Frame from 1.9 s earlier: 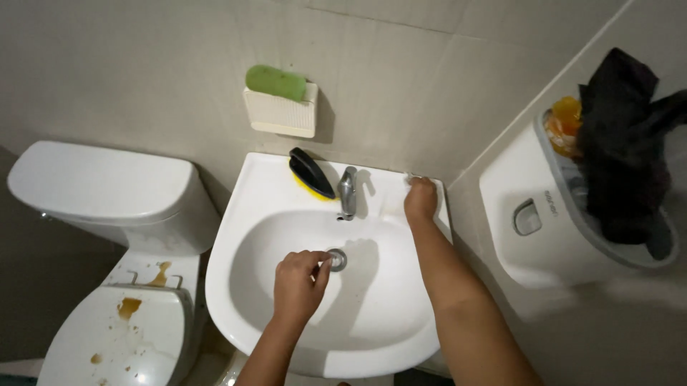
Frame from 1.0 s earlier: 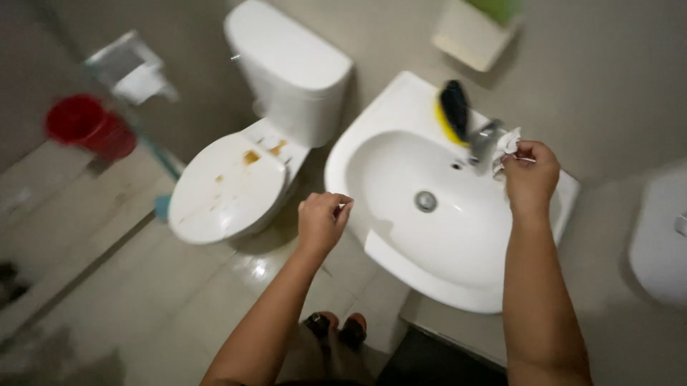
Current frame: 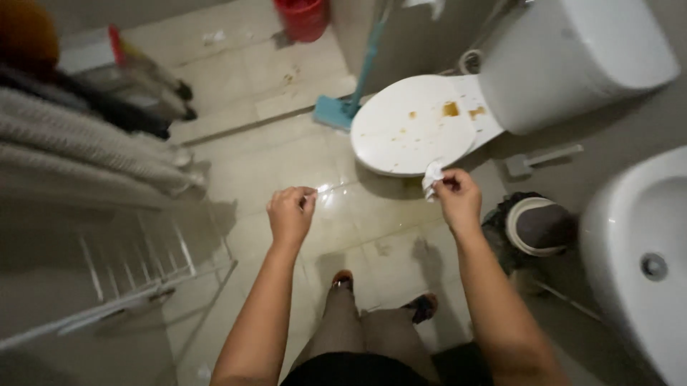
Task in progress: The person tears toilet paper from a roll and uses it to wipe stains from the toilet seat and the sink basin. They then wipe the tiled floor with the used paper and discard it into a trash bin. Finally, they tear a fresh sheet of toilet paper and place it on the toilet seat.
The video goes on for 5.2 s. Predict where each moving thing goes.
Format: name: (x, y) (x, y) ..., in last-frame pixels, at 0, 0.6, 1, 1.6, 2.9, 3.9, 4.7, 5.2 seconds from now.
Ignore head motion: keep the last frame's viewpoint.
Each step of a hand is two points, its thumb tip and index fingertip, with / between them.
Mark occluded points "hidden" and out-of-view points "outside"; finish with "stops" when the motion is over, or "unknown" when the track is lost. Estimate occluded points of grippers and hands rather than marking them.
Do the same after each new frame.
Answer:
crumpled white tissue wad: (433, 180) (326, 151) (269, 161) (211, 183) (168, 231) (188, 230) (185, 218) (164, 238)
white tissue scrap: (177, 252) (177, 252) (177, 252) (177, 252) (177, 252) (177, 252) (170, 226) hidden
left hand: (314, 195)/(312, 195) (205, 222)/(203, 221) (169, 244)/(167, 243) (140, 313)/(135, 312) (127, 312)/(125, 316) (136, 273)/(132, 273) (136, 279)/(132, 280) (129, 288)/(123, 288)
right hand: (436, 182)/(440, 178) (331, 156)/(332, 145) (274, 164)/(271, 157) (219, 185)/(211, 181) (167, 223)/(166, 223) (194, 220)/(190, 223) (188, 214)/(191, 216) (165, 236)/(171, 237)

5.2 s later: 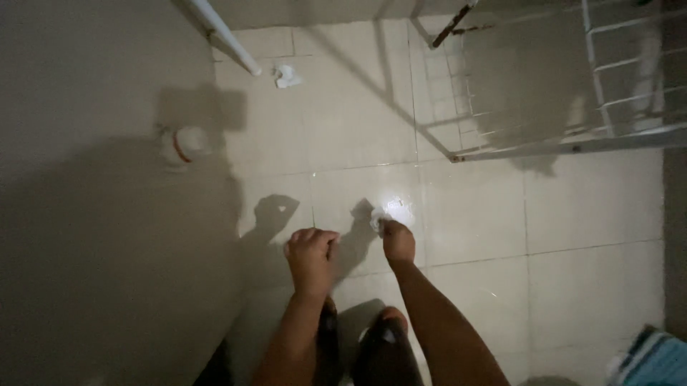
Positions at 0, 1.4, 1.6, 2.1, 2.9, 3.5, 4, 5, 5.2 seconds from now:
crumpled white tissue wad: (381, 220) (386, 170) (387, 172) (389, 158) (401, 155) (400, 160) (401, 173) (392, 192) (393, 194)
small white tissue scrap: (286, 76) (286, 76) (286, 76) (286, 76) (394, 162) (394, 163) hidden hidden hidden
left hand: (333, 243)/(334, 237) (338, 248)/(338, 246) (347, 246)/(345, 248) (360, 248)/(357, 251) (389, 243)/(387, 237) (386, 240)/(382, 234) (385, 231)/(378, 235) (306, 246)/(307, 251) (311, 237)/(313, 237)
right hand: (385, 224)/(382, 227) (395, 179)/(398, 169) (395, 179)/(399, 171) (399, 166)/(398, 166) (408, 161)/(399, 155) (402, 169)/(399, 160) (409, 183)/(399, 177) (402, 204)/(395, 193) (400, 208)/(394, 195)

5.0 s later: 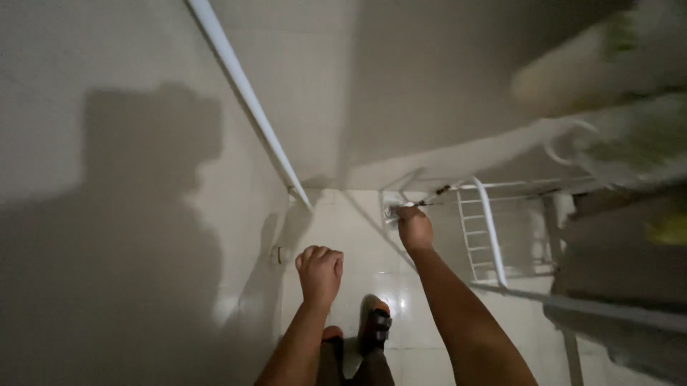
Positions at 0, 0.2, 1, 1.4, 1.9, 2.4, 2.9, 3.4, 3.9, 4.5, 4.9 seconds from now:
crumpled white tissue wad: (394, 210) (396, 210) (429, 227) (485, 275) (556, 381) outside outside outside outside outside outside
left hand: (337, 261)/(339, 265) (340, 254)/(342, 253) (368, 246)/(367, 243) (405, 261)/(405, 258) (477, 327)/(481, 324) outside outside outside outside outside outside
right hand: (404, 218)/(397, 211) (404, 220)/(397, 211) (438, 244)/(433, 237) (489, 290)/(487, 282) outside outside outside outside outside outside outside

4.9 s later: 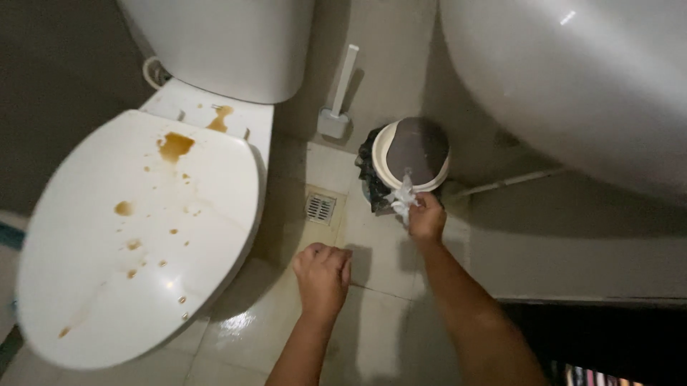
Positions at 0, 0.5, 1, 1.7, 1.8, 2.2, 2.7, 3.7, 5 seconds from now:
dark swing lid of trash bin: (416, 150) (416, 150) (435, 174) (337, 72) stops
left hand: (348, 260)/(347, 254) (354, 252)/(356, 246) (360, 258)/(362, 251) (319, 261)/(321, 254) (307, 268)/(307, 261) (213, 347)/(208, 338) unknown
right hand: (414, 206)/(415, 198) (412, 200)/(415, 193) (426, 201)/(426, 196) (388, 229)/(385, 221) (376, 238)/(373, 226) (321, 274)/(313, 242) outside unknown

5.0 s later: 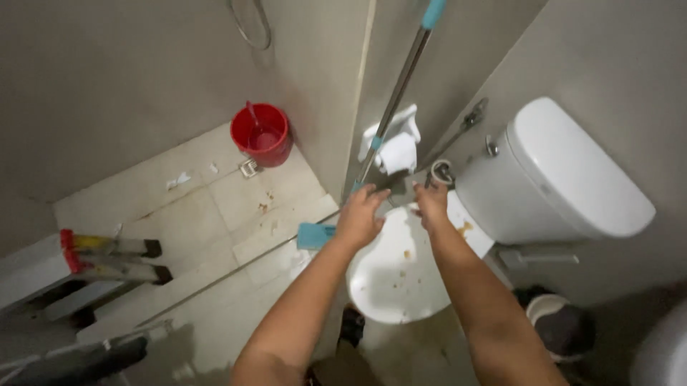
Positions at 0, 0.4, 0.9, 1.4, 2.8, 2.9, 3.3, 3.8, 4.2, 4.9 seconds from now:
toilet paper roll: (396, 153) (394, 167) stops
length of fresh toilet paper: hidden hidden hidden (426, 178) (431, 172) (431, 167) (413, 174) (418, 179) (427, 185) (408, 177)
left hand: (382, 221)/(387, 190) (393, 205)/(398, 174) (398, 196)/(397, 172) (406, 189)/(403, 161) (405, 199)/(400, 186) (408, 198)/(400, 190) (406, 189)/(405, 189) (395, 191)/(388, 191) (395, 166)/(394, 166) (399, 192)/(401, 185)
right hand: (414, 184)/(429, 179) (404, 173)/(399, 177) (411, 169)/(410, 170) (425, 181)/(428, 176) (427, 164)/(427, 166) (417, 158)/(415, 164) (422, 169)/(431, 180) (420, 180)/(423, 173) (431, 189)/(435, 189) (410, 155)/(410, 163)

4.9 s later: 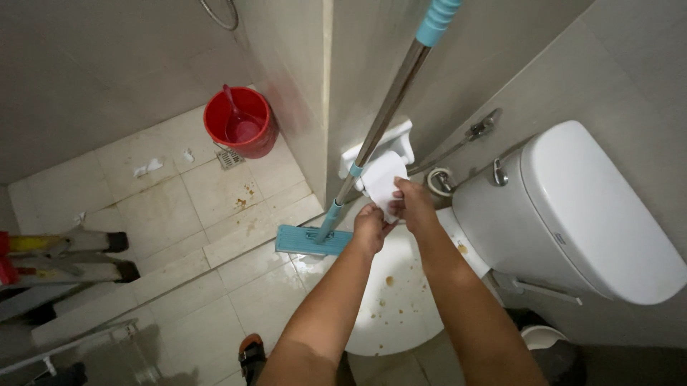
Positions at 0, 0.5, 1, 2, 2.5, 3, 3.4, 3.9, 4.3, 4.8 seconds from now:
toilet paper roll: (383, 174) (380, 172) (376, 176) (380, 195) (364, 200) hidden hidden hidden (368, 160) (369, 163)
length of fresh toilet paper: (393, 200) (397, 198) (404, 191) (405, 200) (401, 187) (421, 207) (419, 195) (416, 182) (426, 166) (396, 169)
left hand: (382, 213)/(385, 206) (380, 210)/(384, 203) (389, 197)/(382, 166) (382, 201)/(377, 168) (359, 220)/(348, 187) (344, 241)/(341, 198) (344, 248)/(340, 204) (336, 228)/(335, 202) (339, 198)/(336, 191) (351, 171)/(354, 173)
right hand: (398, 180)/(397, 187) (398, 191)/(392, 184) (396, 198)/(402, 189) (406, 206)/(407, 198) (406, 186)/(406, 176) (432, 207)/(430, 187) (431, 194)/(431, 182) (428, 184)/(435, 174) (429, 176)/(438, 166) (406, 180)/(408, 170)

